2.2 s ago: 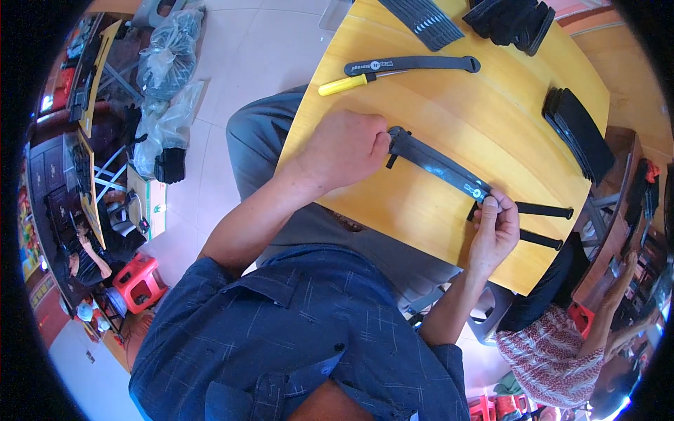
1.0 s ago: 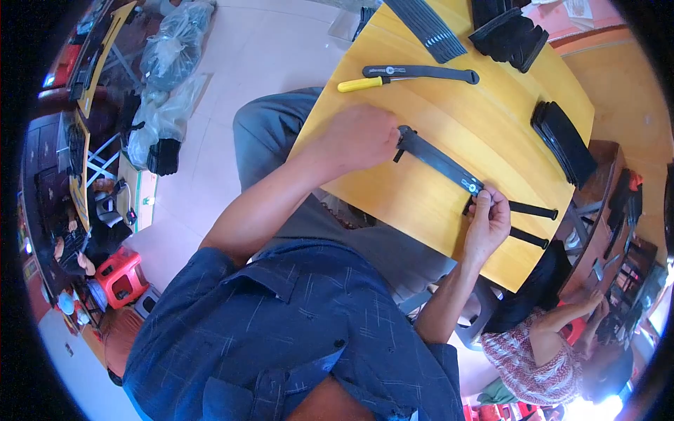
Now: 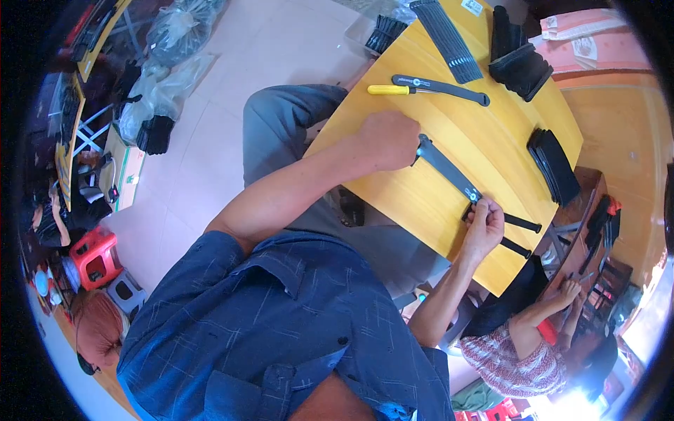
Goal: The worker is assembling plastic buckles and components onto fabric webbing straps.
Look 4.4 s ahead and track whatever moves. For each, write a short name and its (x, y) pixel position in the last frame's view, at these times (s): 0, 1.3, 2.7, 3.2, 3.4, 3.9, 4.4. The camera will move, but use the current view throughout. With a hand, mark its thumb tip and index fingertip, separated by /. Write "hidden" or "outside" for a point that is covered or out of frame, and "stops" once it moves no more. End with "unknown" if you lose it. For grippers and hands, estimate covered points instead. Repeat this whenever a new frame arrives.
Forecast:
left hand: (410, 143)/(400, 143) (407, 139)/(397, 141) (411, 138)/(397, 141) (413, 139)/(397, 138) (412, 139)/(398, 138) (404, 135)/(392, 135) (400, 169)/(421, 139)
right hand: (483, 200)/(482, 198) (478, 200)/(479, 200) (479, 197)/(480, 201) (479, 198)/(480, 201) (478, 198)/(480, 200) (456, 196)/(474, 183) (396, 181)/(430, 155)

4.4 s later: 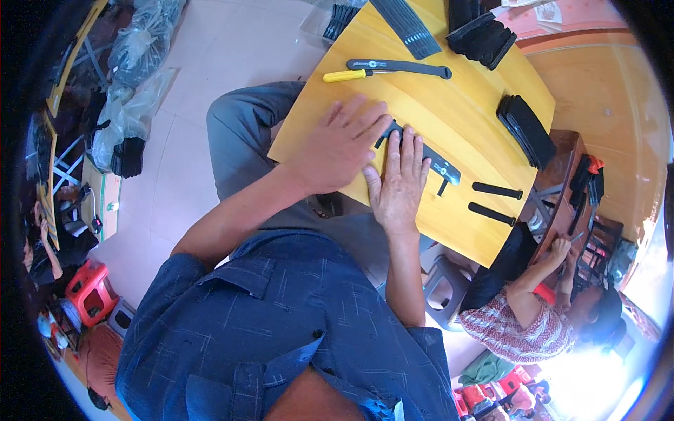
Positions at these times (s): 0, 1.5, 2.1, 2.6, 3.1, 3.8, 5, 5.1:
black hook-and-loop strap with white logo: (492, 214) (492, 214) (492, 214) (492, 214) (494, 214) (443, 241) (411, 168) (411, 166)
left hand: (367, 151)/(384, 119) (365, 151)/(382, 115) (390, 179)/(408, 138) (361, 155)/(368, 108) (360, 187)/(375, 152) (385, 223)/(408, 199) (364, 136)/(362, 143) (365, 135)/(362, 142)
right hand: (365, 164)/(396, 133) (381, 168)/(430, 149) (400, 178)/(446, 166) (404, 181)/(449, 168) (455, 211)/(486, 207) (449, 252)/(457, 247) (453, 196)/(456, 190) (454, 194)/(457, 189)

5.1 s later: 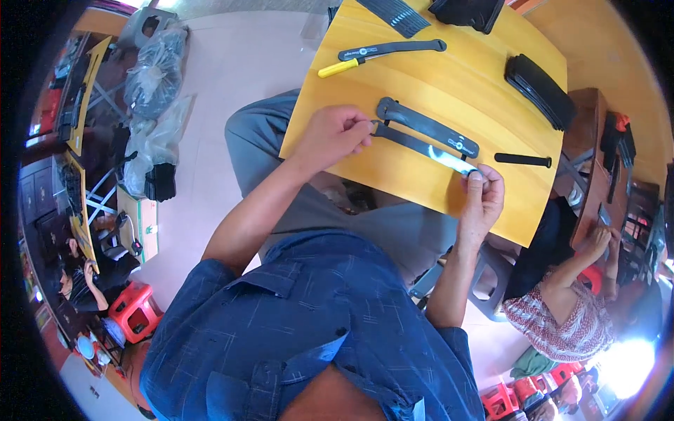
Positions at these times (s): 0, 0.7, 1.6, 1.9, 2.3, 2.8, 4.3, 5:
black hook-and-loop strap with white logo: (423, 148) (426, 135) stops
left hand: (371, 125)/(370, 132) (376, 116)/(368, 121) stops
right hand: (475, 171)/(479, 166) (479, 161)/(478, 156) (478, 155)/(476, 151) (477, 157)/(476, 153) (476, 160)/(475, 157) (477, 161)/(475, 158) (478, 153)/(476, 151) (475, 155)/(474, 153)

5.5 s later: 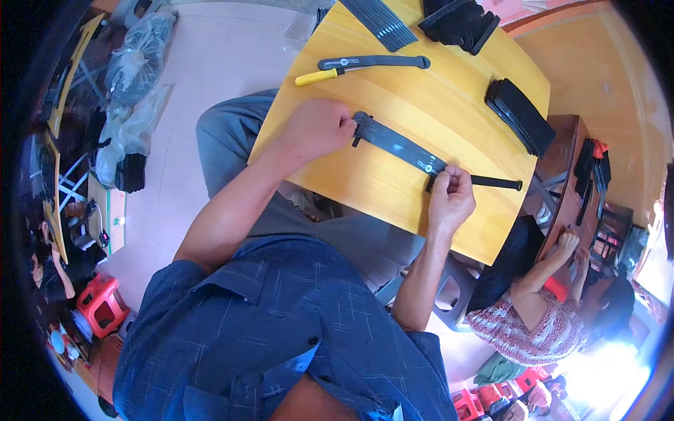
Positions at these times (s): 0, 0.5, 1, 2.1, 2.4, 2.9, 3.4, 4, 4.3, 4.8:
black hook-and-loop strap with white logo: (495, 182) (495, 182) (495, 182) (495, 182) (495, 182) (495, 182) (495, 182) (496, 181) (468, 207) (431, 248)
left hand: (353, 122)/(338, 128) (352, 126)/(340, 128) (371, 199)/(389, 171) (363, 203)/(377, 143) (342, 183)/(351, 124) (371, 187)/(381, 138) (372, 178)/(382, 132) (368, 183)/(383, 142) (362, 217)/(381, 184) (390, 252)/(419, 223)
right hand: (446, 172)/(446, 171) (446, 173)/(449, 170) (403, 170)/(426, 145) (385, 176)/(425, 146) (384, 174)/(424, 145) (391, 187)/(432, 156) (394, 184)/(438, 158) (454, 179)/(487, 169) (412, 219)/(452, 204) (436, 268)/(444, 266)

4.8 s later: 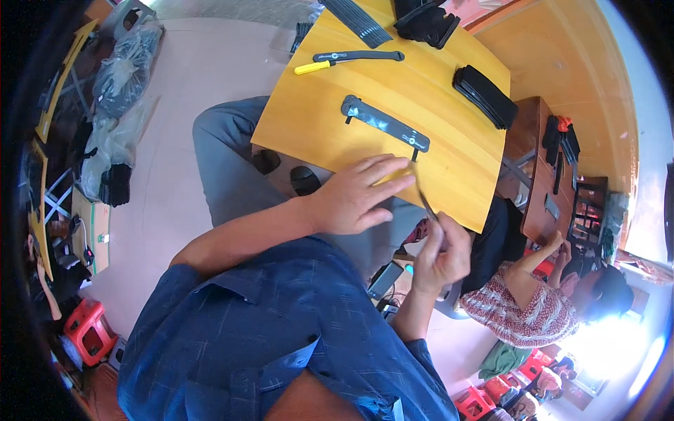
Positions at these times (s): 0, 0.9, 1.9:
black hook-and-loop strap with white logo: (425, 202) (383, 165) (381, 134)
left hand: (388, 214)/(412, 180) (341, 144)/(341, 151) (337, 116)/(331, 120)
right hand: (433, 221)/(440, 217) (432, 182)/(430, 182) (427, 154)/(427, 154)

